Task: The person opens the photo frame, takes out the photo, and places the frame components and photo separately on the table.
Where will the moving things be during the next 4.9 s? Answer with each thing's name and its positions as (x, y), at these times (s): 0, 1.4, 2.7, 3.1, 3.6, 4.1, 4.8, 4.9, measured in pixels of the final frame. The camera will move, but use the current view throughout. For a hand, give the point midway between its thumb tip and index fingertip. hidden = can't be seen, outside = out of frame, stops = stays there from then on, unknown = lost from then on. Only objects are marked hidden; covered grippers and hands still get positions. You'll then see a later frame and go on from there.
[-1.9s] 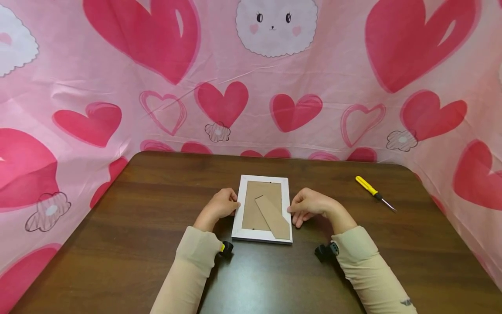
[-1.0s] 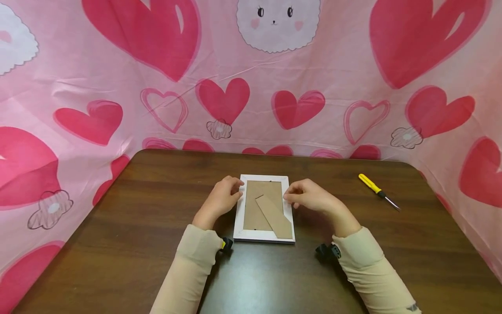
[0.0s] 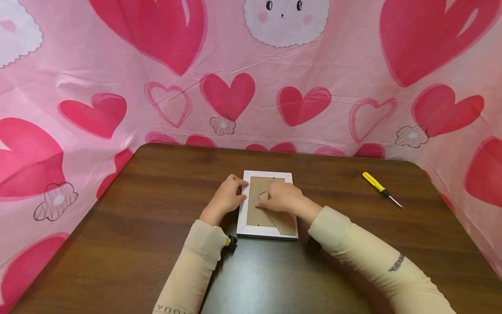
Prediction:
brown cardboard frame backing with stand: (266, 202) (265, 201) (267, 198) (267, 199) (269, 197) (275, 195) (290, 188) (294, 188)
right hand: (265, 207) (265, 201) (271, 191) (270, 193) (272, 191) (279, 191) (296, 180) (300, 177)

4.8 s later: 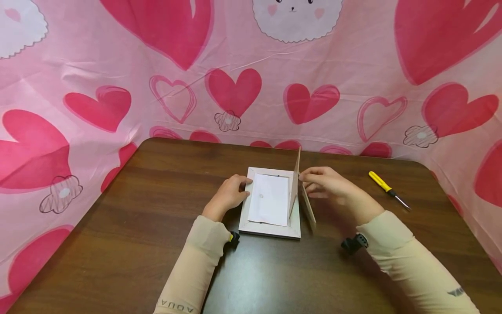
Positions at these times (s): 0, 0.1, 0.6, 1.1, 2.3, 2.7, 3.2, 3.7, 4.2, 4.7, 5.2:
brown cardboard frame backing with stand: (296, 188) (300, 187) (336, 183) (350, 182) (362, 199) (366, 202) stops
right hand: (302, 179) (306, 176) (341, 176) (357, 178) (363, 193) (369, 197) (372, 199) (345, 184) (283, 183) (261, 188) (255, 191)

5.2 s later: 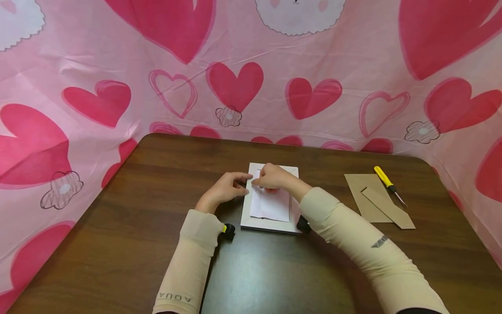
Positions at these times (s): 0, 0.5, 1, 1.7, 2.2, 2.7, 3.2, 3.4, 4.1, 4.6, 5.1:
flower photo on white paper: (271, 196) (271, 196) (272, 196) (273, 196) (278, 196) (278, 195) (281, 189) (282, 184) (308, 171) (332, 183) (330, 195)
right hand: (257, 187) (257, 188) (258, 187) (262, 186) (264, 186) (268, 183) (278, 177) (284, 173) (322, 161) (350, 176) (345, 190)

